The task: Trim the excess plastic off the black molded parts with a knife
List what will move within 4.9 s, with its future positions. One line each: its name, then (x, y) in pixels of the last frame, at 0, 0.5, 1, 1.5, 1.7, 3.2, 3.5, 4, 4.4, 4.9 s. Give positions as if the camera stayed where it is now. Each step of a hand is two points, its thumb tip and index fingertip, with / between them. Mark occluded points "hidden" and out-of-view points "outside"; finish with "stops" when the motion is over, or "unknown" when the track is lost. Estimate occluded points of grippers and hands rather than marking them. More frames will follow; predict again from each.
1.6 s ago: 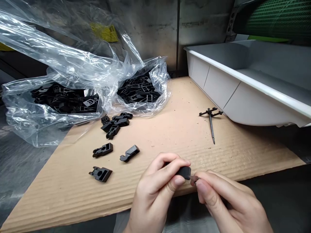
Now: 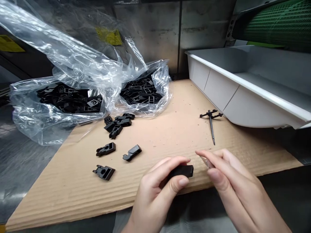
black molded plastic part: (132, 153) (132, 153) (132, 153) (132, 153) (132, 153) (173, 189) (180, 183) (174, 182) stops
metal utility knife: (208, 164) (200, 172) (198, 179) (197, 179) (216, 210) (205, 189) (198, 193) (192, 186) (195, 174) (194, 178)
left hand: (186, 176)/(192, 166) (185, 172)/(193, 169) (185, 174)/(192, 170) (186, 175)/(194, 171) (187, 176)/(195, 172) (173, 185)/(178, 175) (184, 183)/(187, 170) (177, 185)/(183, 170) (178, 185)/(186, 175) (177, 185)/(189, 175)
right hand: (211, 168)/(198, 158) (208, 178)/(201, 173) (204, 184)/(203, 199) (205, 185)/(206, 202) (197, 174)/(198, 202) (185, 185)/(184, 185) (198, 199)/(187, 180) (197, 191)/(190, 185) (204, 180)/(198, 176) (201, 184)/(188, 182)

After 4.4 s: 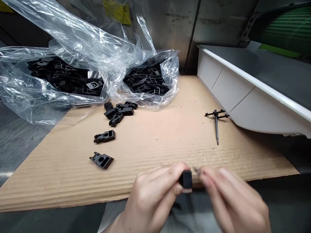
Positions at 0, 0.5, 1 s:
black molded plastic part: (186, 179) (188, 180) (193, 182)
metal utility knife: (199, 172) (200, 176) (197, 182)
right hand: (207, 179)/(202, 174) (206, 182)/(194, 179) (201, 190)/(197, 203)

